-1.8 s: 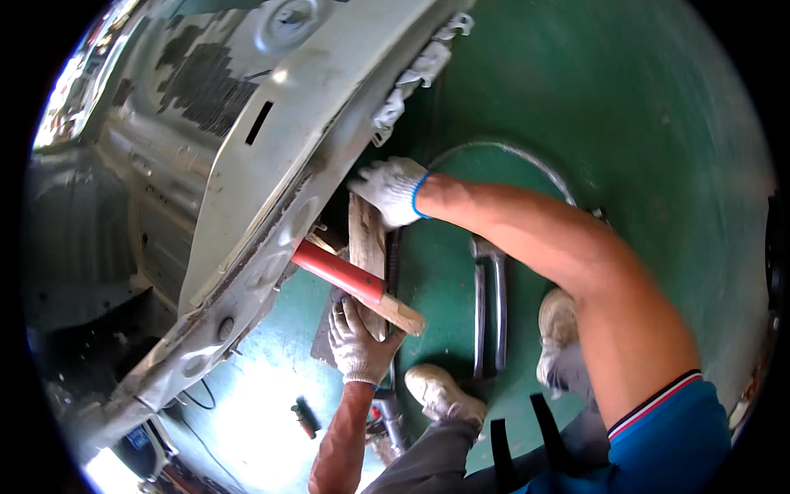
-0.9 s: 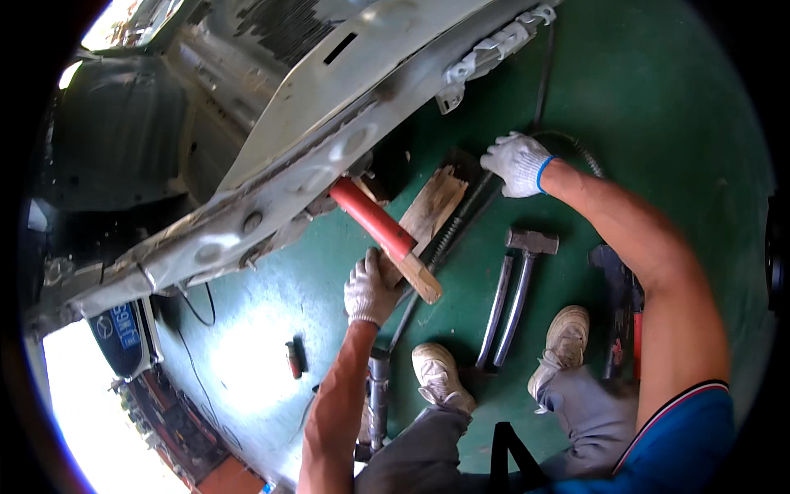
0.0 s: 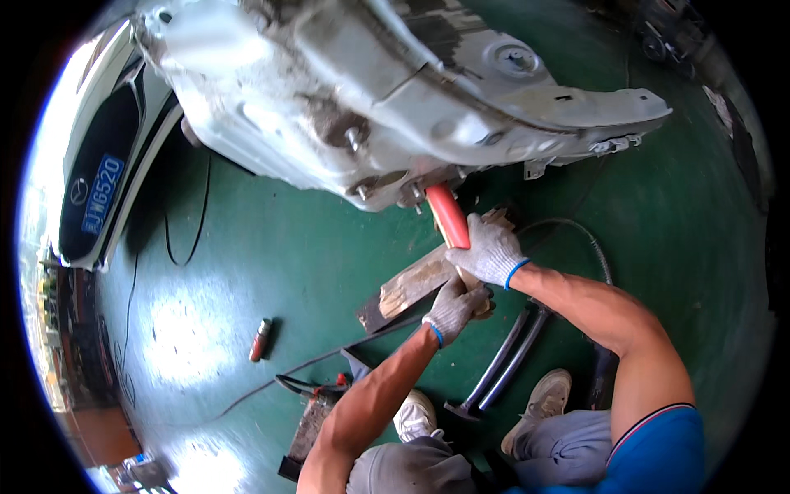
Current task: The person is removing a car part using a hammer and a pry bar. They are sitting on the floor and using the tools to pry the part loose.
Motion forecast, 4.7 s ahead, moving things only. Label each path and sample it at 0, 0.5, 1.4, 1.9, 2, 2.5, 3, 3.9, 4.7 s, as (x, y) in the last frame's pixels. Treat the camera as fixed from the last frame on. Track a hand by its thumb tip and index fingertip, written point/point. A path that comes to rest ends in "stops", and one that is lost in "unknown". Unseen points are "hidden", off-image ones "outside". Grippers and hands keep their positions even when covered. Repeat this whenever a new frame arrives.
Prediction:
red metal pry bar: (447, 215) (453, 219) (463, 250) (496, 268) (495, 268) (513, 294) (522, 303) (518, 302) (508, 293)
thin wooden stick: (454, 253) (456, 249) (454, 253) (459, 255) (454, 254) (440, 255) (438, 256) (441, 240) (457, 250)
left hand: (485, 289)/(484, 281) (486, 295)/(469, 287) (481, 299)/(481, 278) (485, 296)/(485, 277) (478, 295)/(477, 281) (460, 292)/(460, 292) (447, 310)/(427, 293) (441, 257)/(447, 259) (464, 247)/(465, 248)
right hand: (454, 252)/(475, 231) (459, 258)/(479, 237) (493, 328)/(485, 308) (550, 383)/(539, 367) (548, 387)/(538, 372) (569, 416)/(565, 395) (567, 422)/(565, 404) (557, 421)/(558, 402) (571, 412)/(579, 392)

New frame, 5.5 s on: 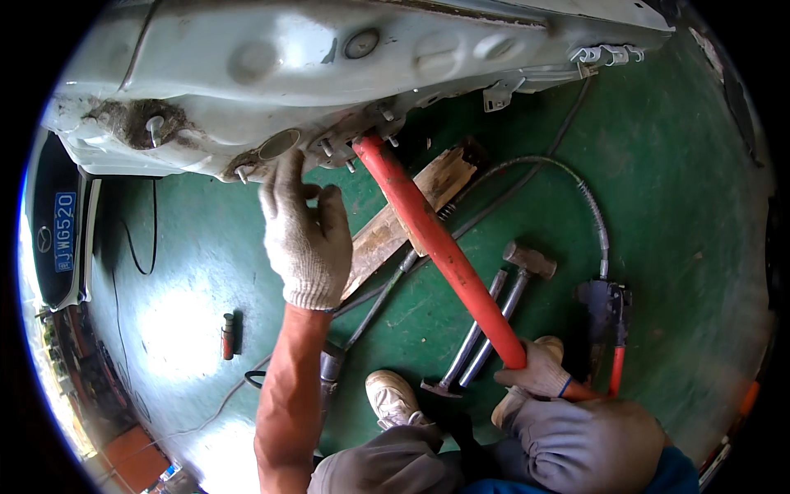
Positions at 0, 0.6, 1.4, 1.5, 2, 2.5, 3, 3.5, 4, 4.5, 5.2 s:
red metal pry bar: (438, 245) (431, 257) (432, 259) (432, 262) (416, 258) (440, 255) (437, 254) (439, 254) (443, 258) (445, 258) (449, 254)
thin wooden stick: (406, 225) (406, 225) (406, 225) (406, 225) (406, 225) (399, 201) (400, 221) (393, 222) (391, 225) (398, 239) (393, 241)
left hand: (328, 192)/(298, 151) (454, 200)/(451, 180) (455, 203)/(447, 185) (451, 204)/(445, 185) (365, 188)/(355, 174) (390, 194)/(396, 178) (396, 202)/(398, 188) (393, 206)/(394, 190) (400, 225)/(401, 213) (405, 261)/(403, 244) (400, 268)/(405, 256)
right hand: (498, 378)/(509, 354) (499, 381)/(499, 369) (497, 373)/(489, 375) (494, 377)/(485, 377) (482, 396)/(482, 384) (511, 398)/(510, 381) (506, 395)/(506, 377) (510, 396)/(509, 381) (515, 392)/(518, 385) (516, 400)/(514, 385) (519, 391)/(517, 375)

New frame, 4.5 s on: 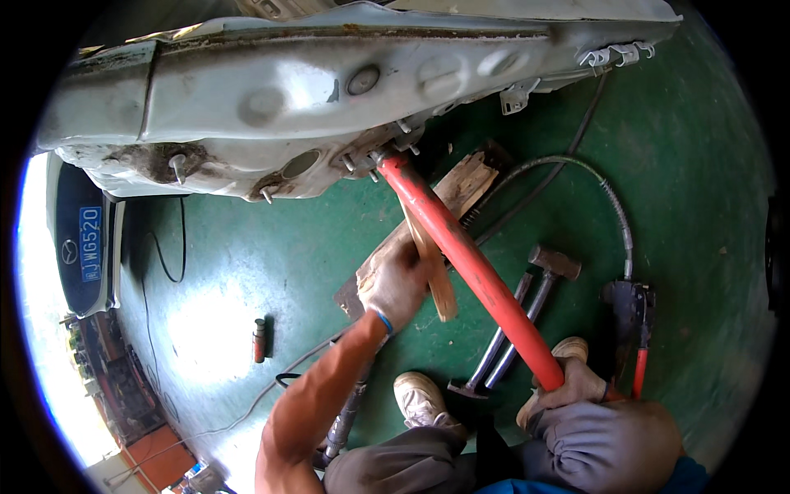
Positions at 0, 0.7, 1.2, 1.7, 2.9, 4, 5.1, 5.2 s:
red metal pry bar: (472, 262) (475, 258) (511, 232) (530, 222) (510, 224) (526, 212) (536, 233) (566, 258)
thin wooden stick: (425, 247) (420, 248) (415, 232) (416, 225) (432, 220) (418, 211) (365, 263) (360, 259)
left hand: (432, 266)/(430, 249) (428, 274)/(432, 262) (432, 262)/(431, 265) (439, 257)/(427, 253) (442, 208)/(430, 179) (464, 225)/(456, 231) (363, 296)/(351, 260) (362, 294)/(348, 258)
right hand: (540, 402)/(538, 387) (542, 393)/(541, 377) (584, 397)/(579, 383) (607, 398)/(598, 377) (577, 379)/(574, 366) (626, 362)/(607, 342) (626, 387)/(626, 370) (630, 406)/(635, 389)

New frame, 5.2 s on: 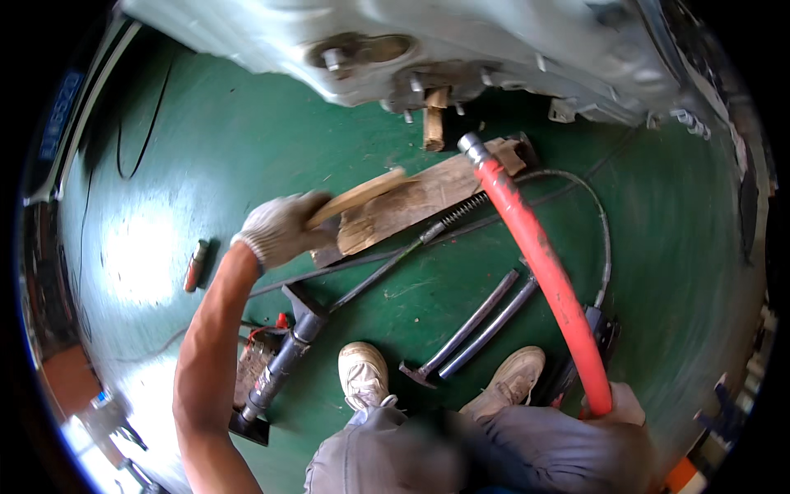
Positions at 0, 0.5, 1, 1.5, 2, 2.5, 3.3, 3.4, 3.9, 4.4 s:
red metal pry bar: (544, 266) (516, 288) (508, 291) (512, 292) (520, 288) (524, 272) (507, 242) (503, 243) (479, 226) (478, 225)
thin wooden stick: (346, 201) (286, 167) (286, 167) (262, 173) (427, 183) (414, 187) (429, 180) (430, 180) (429, 174) (429, 167)
small wood chip: (437, 96) (432, 96) (344, 197) (290, 184) stops
left hand: (335, 242)/(328, 200) (413, 82)/(425, 94) (339, 200)/(327, 186) (257, 205)/(247, 190) (413, 208)/(422, 195) (412, 200)/(422, 198) (422, 167)/(443, 172) (425, 168)/(440, 174) (428, 168)/(433, 171) (426, 168)/(436, 179)
right hand: (583, 419)/(588, 405) (571, 416)/(575, 399) (565, 416)/(569, 398) (562, 418)/(571, 398) (560, 417)/(569, 399) (561, 411)/(573, 391) (554, 404)/(562, 382) (547, 405)/(554, 382) (513, 387)/(518, 369) (510, 390)/(511, 377)

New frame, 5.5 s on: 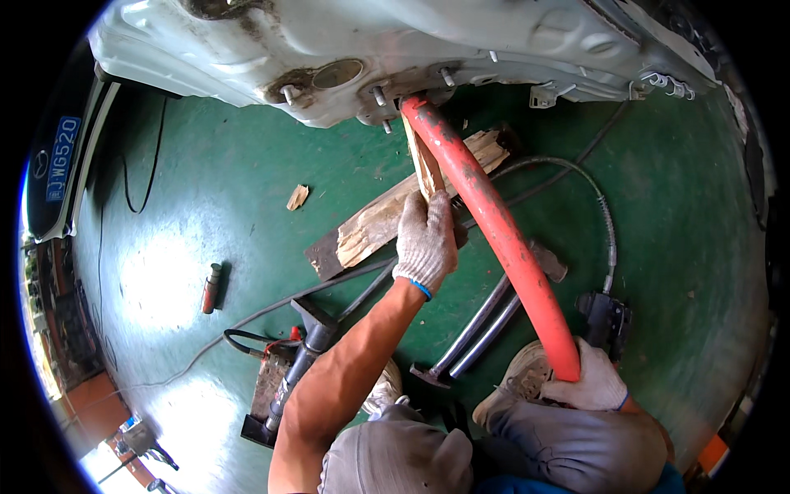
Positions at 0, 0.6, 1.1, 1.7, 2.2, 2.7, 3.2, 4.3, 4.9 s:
red metal pry bar: (500, 227) (507, 216) (497, 221) (492, 214) (500, 212) (502, 211) (495, 217) (493, 222) (495, 227)
right hand: (543, 389)/(559, 351) (552, 378)/(558, 353) (525, 389)/(534, 358) (517, 367)/(525, 347) (522, 375)/(529, 357) (523, 378)/(521, 361) (511, 365)/(519, 350) (522, 375)/(527, 358) (521, 372)/(523, 355)

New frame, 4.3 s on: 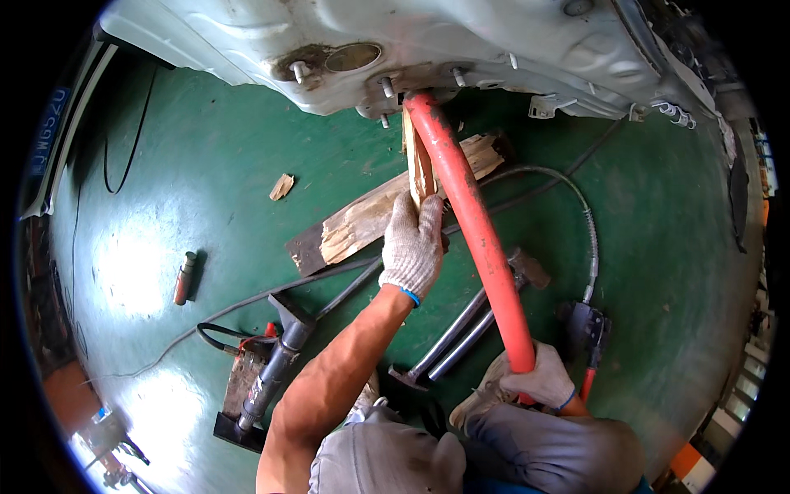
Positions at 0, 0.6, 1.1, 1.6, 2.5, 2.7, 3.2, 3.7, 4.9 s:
red metal pry bar: (476, 226) (479, 232) (486, 208) (495, 205) (445, 210) (439, 206) (433, 214) (427, 209) (406, 212)
thin wooden stick: (421, 179) (421, 182) (422, 174) (433, 172) (410, 194) (408, 202) (408, 195) (408, 189) (421, 195)
left hand: (433, 197)/(431, 207) (441, 198)/(438, 204) (444, 197)/(412, 169) (455, 207)/(443, 182) (407, 155)/(432, 162) (404, 159)/(428, 165) (404, 199)/(403, 186) (392, 155)/(413, 181) (408, 115)/(422, 146)
right hand: (503, 379)/(507, 362) (502, 376)/(504, 360) (508, 350)/(504, 329) (512, 348)/(507, 325) (455, 307)/(471, 292) (447, 297)/(462, 279) (441, 315)/(464, 262) (433, 328)/(451, 262) (501, 276)/(498, 277)

